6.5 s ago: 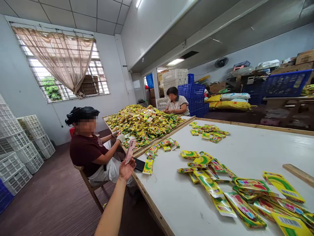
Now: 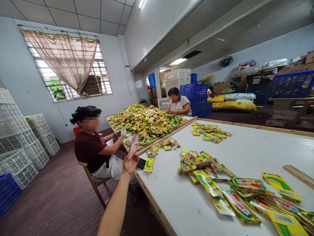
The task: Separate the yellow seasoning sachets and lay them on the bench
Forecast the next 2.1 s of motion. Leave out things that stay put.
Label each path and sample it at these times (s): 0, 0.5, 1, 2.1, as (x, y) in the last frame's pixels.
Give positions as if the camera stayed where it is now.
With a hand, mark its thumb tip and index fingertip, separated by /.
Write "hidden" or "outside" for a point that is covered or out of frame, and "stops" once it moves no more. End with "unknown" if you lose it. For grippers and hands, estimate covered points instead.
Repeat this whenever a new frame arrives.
smartphone in pink case: (133, 147) (133, 146) (162, 157) outside
left hand: (130, 154)/(134, 152) (130, 153)/(133, 152) (155, 170)/(154, 161) outside

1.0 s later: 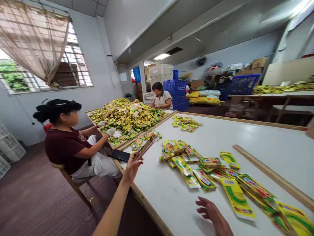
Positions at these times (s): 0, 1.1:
smartphone in pink case: (145, 148) (232, 216)
left hand: (138, 161)/(137, 153) (214, 210)/(210, 208)
right hand: (207, 199)/(197, 194) (263, 217)/(241, 189)

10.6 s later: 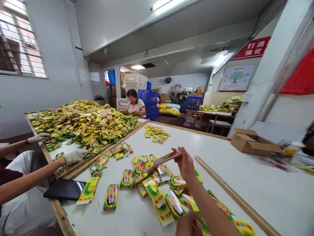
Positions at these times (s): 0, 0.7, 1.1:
smartphone in pink case: (164, 159) outside outside
left hand: (191, 206)/(194, 205) outside unknown
right hand: (181, 147)/(177, 149) outside/(243, 205) outside

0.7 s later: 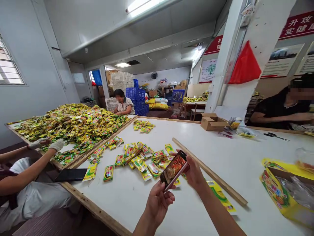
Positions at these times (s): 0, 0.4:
smartphone in pink case: (174, 170) (185, 184)
left hand: (165, 180)/(169, 180) (192, 200)/(183, 178)
right hand: (186, 155)/(178, 151) (196, 173)/(186, 165)

